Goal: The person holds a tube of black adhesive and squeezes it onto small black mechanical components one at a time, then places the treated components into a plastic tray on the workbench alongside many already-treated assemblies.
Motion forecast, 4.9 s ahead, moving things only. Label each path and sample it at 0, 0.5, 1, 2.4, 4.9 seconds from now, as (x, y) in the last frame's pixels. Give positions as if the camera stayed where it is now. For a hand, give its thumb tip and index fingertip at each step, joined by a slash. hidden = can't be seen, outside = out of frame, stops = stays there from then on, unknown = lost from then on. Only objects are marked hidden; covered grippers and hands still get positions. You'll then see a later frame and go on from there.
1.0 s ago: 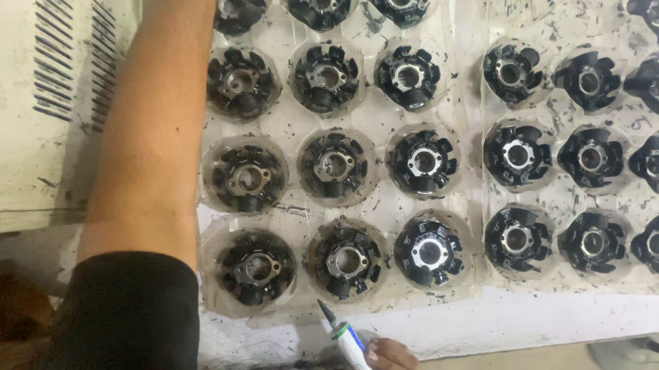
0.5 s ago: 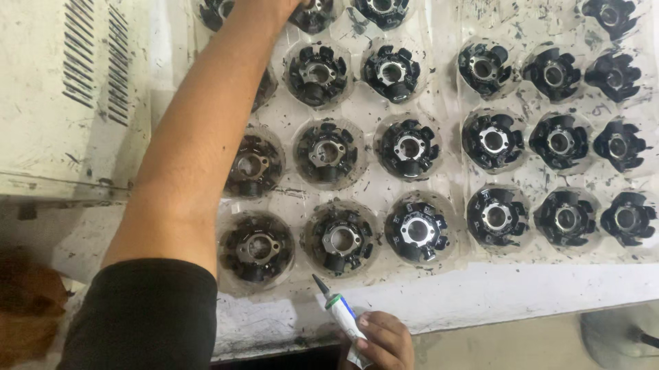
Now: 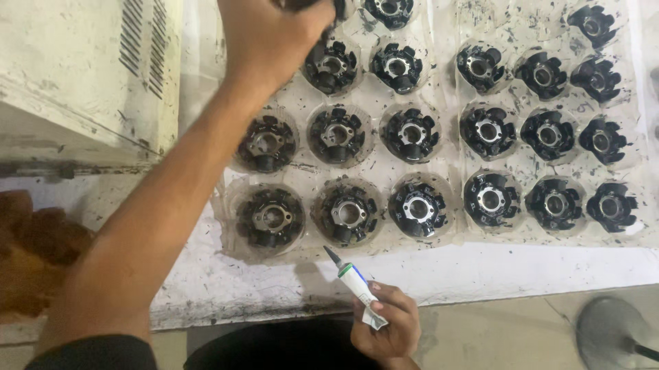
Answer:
white adhesive tube with black nozzle: (357, 286) (380, 335) (379, 362) (384, 363) (358, 310)
black stator with metal hub: (307, 4) (281, 270) (303, 296) (296, 289) hidden
left hand: (322, 36)/(311, 22) (251, 275)/(267, 234) (258, 343)/(283, 299) (228, 301)/(263, 255) unknown
right hand: (359, 296)/(380, 302) (383, 340)/(417, 348) (377, 366)/outside (381, 363)/outside (354, 319)/(376, 330)

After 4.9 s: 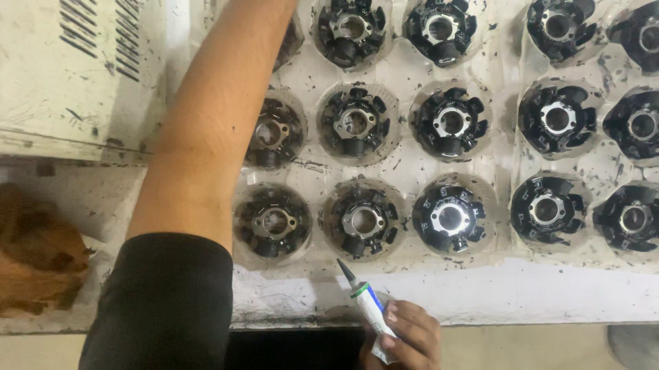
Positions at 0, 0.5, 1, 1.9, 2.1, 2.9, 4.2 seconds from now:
white adhesive tube with black nozzle: (372, 309) (370, 308) (374, 294) outside outside outside outside
black stator with metal hub: hidden outside outside (274, 357) (273, 355) (284, 346) (305, 294)
right hand: (367, 317)/(390, 335) (366, 313)/(387, 332) (372, 305)/(391, 318) outside outside outside outside

